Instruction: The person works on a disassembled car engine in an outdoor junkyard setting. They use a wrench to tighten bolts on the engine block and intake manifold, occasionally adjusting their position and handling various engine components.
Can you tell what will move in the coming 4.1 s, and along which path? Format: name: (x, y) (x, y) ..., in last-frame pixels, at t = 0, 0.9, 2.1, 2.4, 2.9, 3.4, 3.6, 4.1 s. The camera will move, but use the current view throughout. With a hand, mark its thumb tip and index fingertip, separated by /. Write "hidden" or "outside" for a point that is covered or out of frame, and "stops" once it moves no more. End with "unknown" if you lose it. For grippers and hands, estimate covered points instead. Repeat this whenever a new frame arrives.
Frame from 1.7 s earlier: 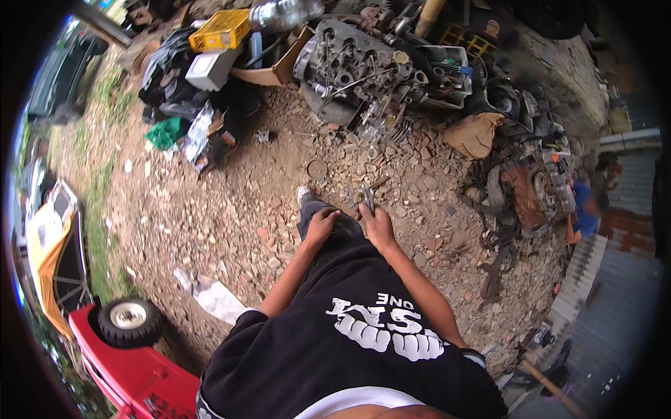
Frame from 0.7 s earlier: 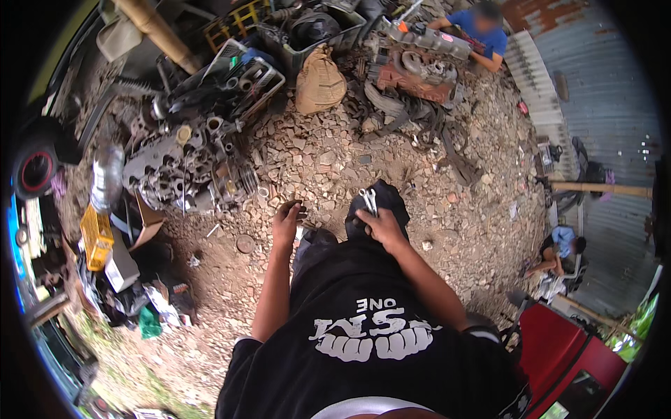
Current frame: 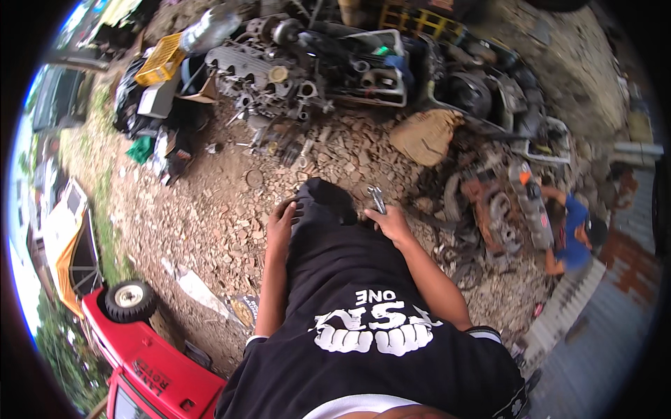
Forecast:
silver wrenches: (377, 200) (408, 106) (379, 81) (376, 76) (341, 47) (331, 39) stops
left hand: (293, 202)/(297, 199) (293, 89)/(278, 84) (335, 73)/(331, 68) (281, 55)/(275, 51) (272, 51)/(269, 51) (271, 55)/(269, 58) stops
right hand: (366, 211)/(368, 215) (397, 104)/(396, 110) (373, 87)/(371, 90) (365, 77)/(366, 84) (331, 54)/(339, 51) (326, 48)/(337, 44) (324, 51)/(338, 50) (324, 52)/(337, 51)

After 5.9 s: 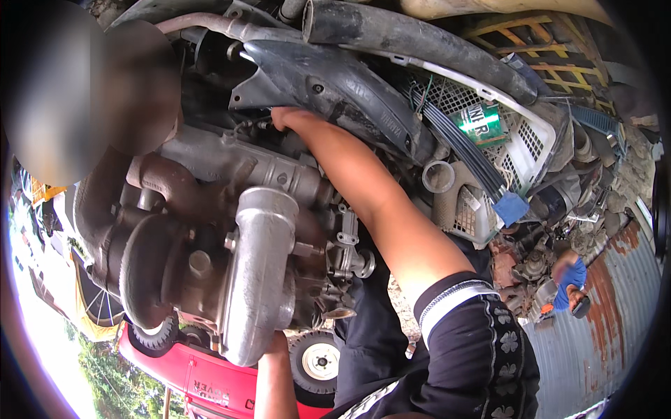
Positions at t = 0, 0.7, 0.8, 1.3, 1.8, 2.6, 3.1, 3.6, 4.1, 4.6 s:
silver wrenches: hidden (258, 130) (271, 134) (405, 182) (459, 161) (476, 232) (488, 228) (467, 248) (461, 254) (482, 254)
small clear plastic cup: (438, 176) (438, 176) (438, 176) (438, 176) (436, 172) (463, 228) (468, 225) (467, 214) stops
curved metal elbow pipe: (451, 195) (451, 195) (451, 195) (451, 195) (451, 195) (424, 167) (438, 174) stops
left hand: (247, 318)/(233, 320) (246, 316)/(226, 322) (243, 309)/(221, 317) (224, 313)/(207, 294) (212, 311)/(187, 291) (402, 195)/(396, 178) (422, 181)/(423, 163) (401, 257)/(401, 246) (406, 295)/(408, 286) (373, 321)/(375, 305)
right hand: (261, 140)/(261, 134) (252, 136)/(259, 137) (265, 146)/(272, 144) (394, 193)/(408, 182) (444, 171)/(452, 177) (462, 232)/(465, 235) (469, 228)/(472, 228) (456, 243)/(451, 251) (453, 248)/(449, 242) (477, 252)/(470, 248)

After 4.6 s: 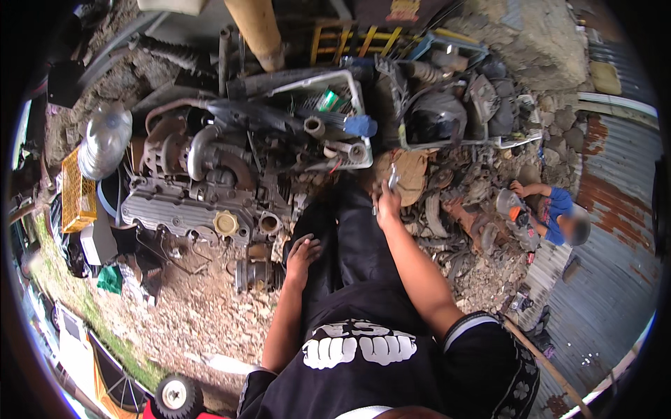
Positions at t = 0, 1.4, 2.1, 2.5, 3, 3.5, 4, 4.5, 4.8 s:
silver wrenches: (390, 182) (416, 320) (365, 396) (370, 396) (374, 396) (307, 400) (249, 388) (169, 333) (154, 318)
small metal socket: hidden hidden hidden (362, 397) (360, 395) (300, 398) (243, 385) (171, 354) (133, 329)
left hand: (306, 241)/(311, 236) (330, 370)/(344, 371) (356, 399)/(355, 394) (363, 399)/(360, 396) (361, 397)/(358, 396) (304, 402)/(299, 396) (244, 389)/(246, 383) (172, 366)/(174, 363) (132, 331)/(136, 328)
right hand: (383, 180)/(378, 180) (417, 323)/(410, 320) (370, 397)/(361, 394) (374, 399)/(366, 394) (369, 400)/(359, 391) (313, 404)/(302, 396) (252, 390)/(247, 384) (169, 337)/(170, 333) (154, 323)/(157, 320)

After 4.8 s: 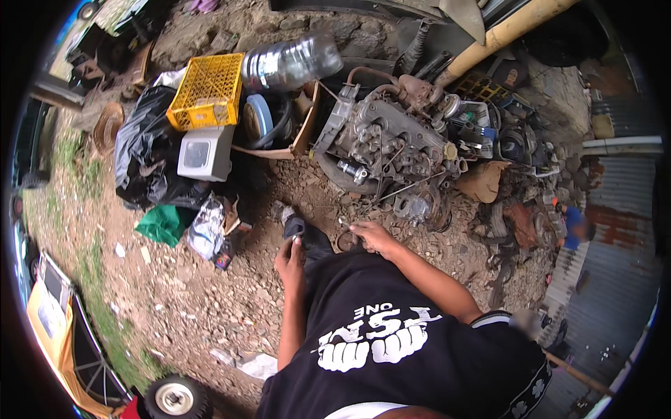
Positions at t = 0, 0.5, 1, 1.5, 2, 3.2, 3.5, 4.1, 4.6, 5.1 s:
silver wrenches: (347, 224) (325, 229) (354, 209) (368, 176) (356, 166) (357, 156) (361, 150) (363, 154) (414, 115) (397, 111)
small metal socket: (296, 239) (308, 209) (311, 198) (293, 184) (334, 157) (344, 139) (344, 141) (339, 131) hidden hidden
left hand: (297, 240)/(302, 238) (308, 207)/(311, 208) (310, 199)/(309, 202) (302, 184)/(297, 185) (341, 157)/(334, 160) (357, 144)/(347, 148) (353, 145)/(347, 149) (347, 132)/(344, 138) (373, 100)/(362, 102) (368, 109)/(363, 105)
right hand: (351, 227)/(347, 229) (332, 227)/(326, 231) (356, 208)/(351, 209) (366, 182)/(363, 178) (352, 171)/(351, 171) (363, 156)/(358, 158) (359, 152)/(362, 153) (362, 157)/(363, 158) (408, 115)/(413, 119) (397, 114)/(401, 117)

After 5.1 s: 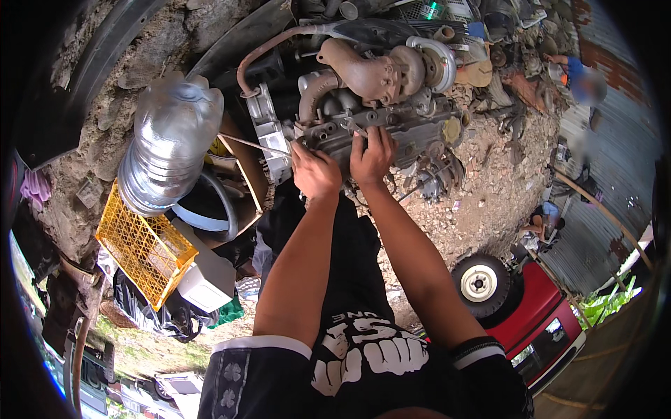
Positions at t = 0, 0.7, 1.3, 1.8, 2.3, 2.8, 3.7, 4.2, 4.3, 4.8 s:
silver wrenches: (353, 125) (356, 132) (351, 133) (343, 112) (444, 129) (539, 247) (445, 7) (440, 18) (449, 17) (478, 18)
small metal socket: hidden hidden hidden hidden (280, 178) (310, 123) (349, 63) stops
left hand: (312, 149)/(299, 144) (322, 154)/(307, 145) (313, 149)/(298, 146) (306, 139)/(293, 135) (296, 193)/(277, 171) (308, 164)/(283, 160) (366, 51)/(356, 55) (359, 51)/(350, 56) stops
right hand: (357, 134)/(364, 131) (356, 135)/(363, 134) (349, 134)/(357, 131) (349, 126)/(357, 120) (438, 127)/(421, 119) (536, 243)/(530, 233) (446, 12)/(440, 17) (444, 14)/(433, 21) (450, 14)/(438, 20) (478, 13)/(475, 23)

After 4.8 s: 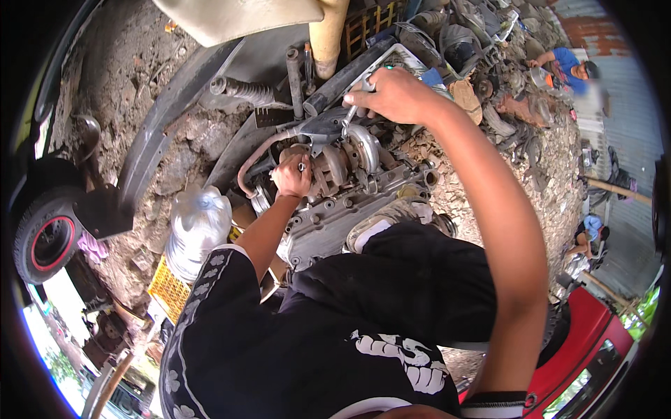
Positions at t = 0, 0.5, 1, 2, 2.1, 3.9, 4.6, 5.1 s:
silver wrenches: (356, 103) (344, 145) (329, 177) (312, 161) (312, 162) (420, 369) (350, 370) (475, 381)
small metal socket: (302, 166) (297, 160) (295, 170) (292, 196) (292, 196) hidden (327, 365) (315, 323)
left hand: (307, 156)/(304, 159) (305, 150)/(302, 151) (298, 159)/(297, 158) (313, 185)/(308, 184) (314, 185)/(308, 185) (393, 358)/(389, 353) (332, 368)/(334, 360) (313, 327)/(318, 321)
right hand: (348, 102)/(361, 106) (344, 142)/(345, 142) (325, 173)/(327, 172) (304, 154)/(318, 155) (304, 155)/(318, 155) (431, 371)/(425, 362) (353, 374)/(352, 373) (466, 391)/(455, 387)

